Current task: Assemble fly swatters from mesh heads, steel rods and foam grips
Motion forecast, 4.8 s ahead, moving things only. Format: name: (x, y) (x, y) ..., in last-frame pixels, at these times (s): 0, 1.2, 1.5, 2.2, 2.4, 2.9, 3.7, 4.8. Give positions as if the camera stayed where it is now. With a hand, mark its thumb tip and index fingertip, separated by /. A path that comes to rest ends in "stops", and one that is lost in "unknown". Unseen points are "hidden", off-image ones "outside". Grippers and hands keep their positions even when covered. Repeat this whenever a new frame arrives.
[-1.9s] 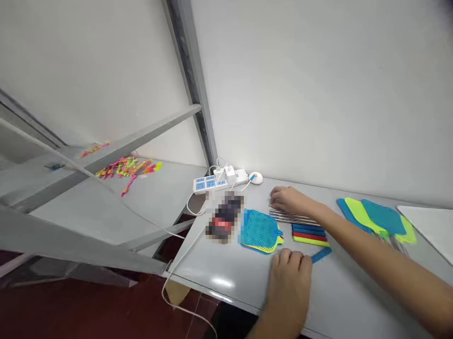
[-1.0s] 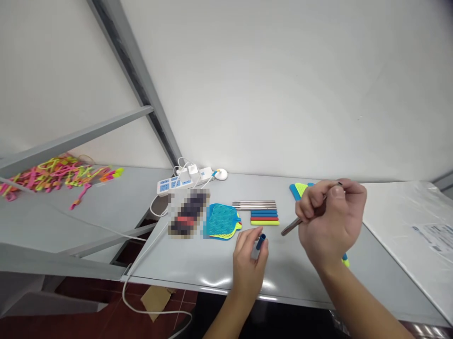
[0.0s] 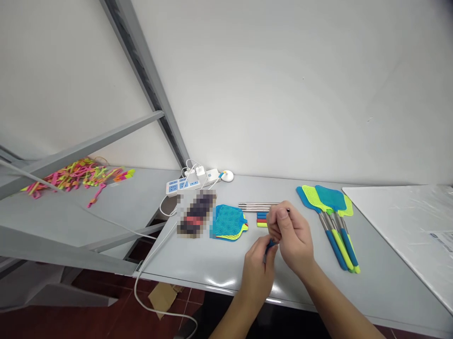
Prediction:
blue foam grip: (270, 247) hidden hidden hidden hidden (271, 252) (255, 283) hidden
telescopic steel rod: (280, 231) (280, 226) (277, 230) (273, 228) (275, 229) (301, 246) (282, 281) (202, 247)
left hand: (273, 247)/(278, 242) (278, 249)/(286, 242) (279, 246)/(286, 252) (277, 247)/(282, 254) (278, 249)/(284, 254) (277, 253)/(276, 251) (228, 237)/(263, 263) (201, 262)/(211, 267)
right hand: (279, 211)/(273, 226) (272, 224)/(274, 242) (270, 228)/(271, 245) (265, 226)/(268, 242) (266, 228)/(269, 244) (311, 241)/(302, 244) (287, 285)/(297, 297) (225, 230)/(227, 207)

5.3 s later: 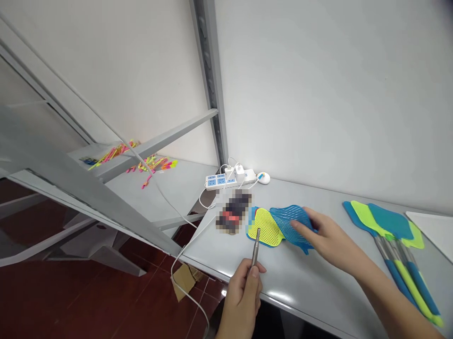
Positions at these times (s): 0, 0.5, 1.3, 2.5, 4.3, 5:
telescopic steel rod: (256, 250) (356, 285) outside hidden outside outside
blue mesh swatter head: (292, 225) (366, 286) hidden hidden hidden hidden
left hand: (256, 265)/(265, 274) (350, 304)/(355, 314) outside unknown

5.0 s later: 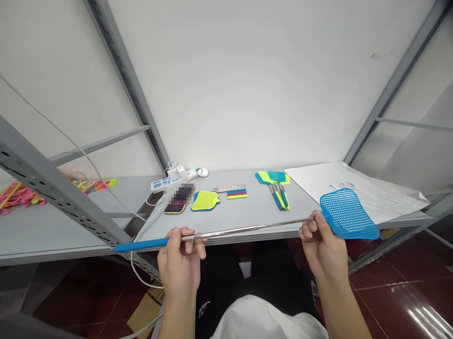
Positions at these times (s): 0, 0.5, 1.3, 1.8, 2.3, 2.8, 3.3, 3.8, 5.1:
blue foam grip: (143, 245) (147, 255) (98, 250) (143, 253) (171, 240) (174, 251) (211, 246) (194, 245) (217, 253)
telescopic steel rod: (244, 229) (245, 236) (248, 229) (263, 234) (293, 229) (297, 228) (307, 227) (295, 229) (304, 250)
blue mesh swatter head: (348, 215) (348, 215) (409, 212) (428, 211) (445, 209) (433, 195) (420, 197) (409, 207) (412, 240)
left hand: (178, 229)/(190, 234) (225, 232)/(234, 236) (184, 225)/(186, 250) (215, 229)/(223, 250) (195, 228)/(205, 249) (201, 233)/(206, 257) (188, 237)/(194, 257) (175, 233)/(182, 253) (197, 237)/(205, 256)
right hand: (316, 213)/(314, 214) (297, 223)/(290, 223) (340, 211)/(333, 214) (279, 227)/(274, 228) (291, 225)/(284, 228) (309, 220)/(301, 225) (291, 226)/(286, 230) (275, 236)/(269, 231) (257, 255)/(258, 249)

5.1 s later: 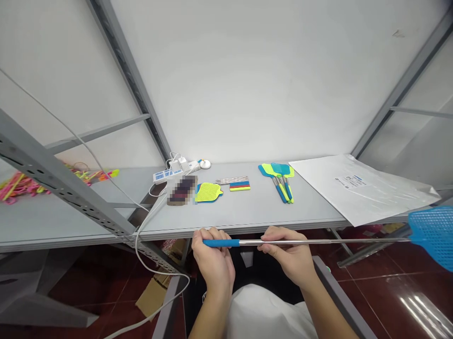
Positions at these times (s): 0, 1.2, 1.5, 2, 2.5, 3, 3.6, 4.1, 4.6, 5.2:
blue foam grip: (221, 243) (218, 241) (217, 240) (214, 239) (193, 237) (220, 240) (269, 213) (286, 193) stops
telescopic steel rod: (311, 242) (282, 241) (282, 242) (275, 236) (250, 227) (250, 230) (290, 198) (285, 175) stops
blue mesh swatter head: (435, 235) (379, 239) (374, 243) (365, 232) (325, 215) (297, 221) (324, 182) (288, 154) (278, 166) (278, 166)
left hand: (201, 227)/(209, 246) (198, 226)/(206, 244) (198, 225)/(206, 245) (198, 225)/(203, 244) (177, 228)/(182, 246) (199, 230)/(210, 247) (254, 201)/(258, 217) (273, 189)/(275, 198) (243, 188)/(246, 190) (242, 188)/(245, 190)
right hand: (262, 247)/(263, 241) (263, 249)/(262, 238) (265, 246)/(266, 243) (267, 250)/(265, 237) (318, 215)/(302, 213) (284, 220)/(270, 220) (279, 195)/(270, 191) (278, 178)/(282, 174) (282, 180)/(282, 182) (281, 181)/(282, 181)

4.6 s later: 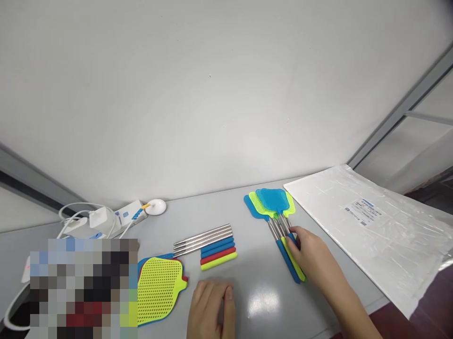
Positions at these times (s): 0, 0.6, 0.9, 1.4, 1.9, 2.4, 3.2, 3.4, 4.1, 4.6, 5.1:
blue foam grip: (294, 243) (295, 245) (299, 253) stops
lime green foam grip: (219, 261) (219, 261) (219, 261) (219, 261) (219, 261) (219, 261) (219, 261) (219, 261) (219, 261) (224, 267) (230, 293)
left hand: (230, 291)/(237, 296) (228, 288)/(234, 291) (227, 287)/(230, 282) (296, 305)/(285, 272) (295, 281)/(292, 263) (297, 283)/(294, 263) (297, 282)/(295, 266) (297, 282)/(295, 266) (246, 289)/(242, 271) (227, 291)/(219, 275) (214, 305)/(217, 286)
right hand: (290, 237)/(287, 233) (291, 242)/(288, 233) (300, 249)/(297, 241) (308, 274)/(305, 250) (306, 282)/(303, 257) (307, 284)/(303, 257) (309, 286)/(303, 262) (309, 285)/(303, 260) (282, 274)/(273, 257) (192, 238)/(193, 240) (194, 237)/(195, 239)

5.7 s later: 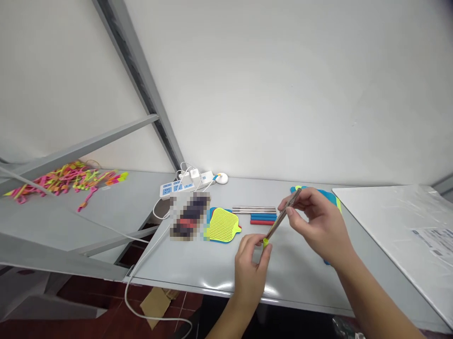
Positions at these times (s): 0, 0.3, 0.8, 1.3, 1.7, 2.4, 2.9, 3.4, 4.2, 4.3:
lime green foam grip: (265, 243) (267, 246) (270, 244) (268, 246) (269, 246) (268, 244) (274, 236) (272, 227) hidden hidden
telescopic steel rod: (282, 216) (288, 220) (278, 228) (273, 231) (274, 232) (272, 232) (282, 219) (280, 211) (249, 228) (244, 236)
red foam grip: (263, 223) (263, 223) (263, 223) (263, 223) (263, 223) (261, 236) (265, 226) stops
left hand: (266, 246)/(267, 238) (270, 247)/(272, 241) (273, 247)/(274, 243) (270, 249)/(275, 250) (270, 247)/(279, 244) (269, 247)/(277, 237) (273, 250)/(275, 235) (240, 237)/(239, 227) (231, 243)/(230, 237) (230, 243)/(230, 237)
right hand: (287, 208)/(290, 206) (293, 215)/(297, 212) (280, 231)/(276, 226) (273, 228)/(268, 233) (272, 233)/(266, 237) (271, 233)/(265, 238) (279, 223)/(276, 218) (276, 215)/(274, 210) (253, 235)/(248, 230) (248, 239)/(242, 233)

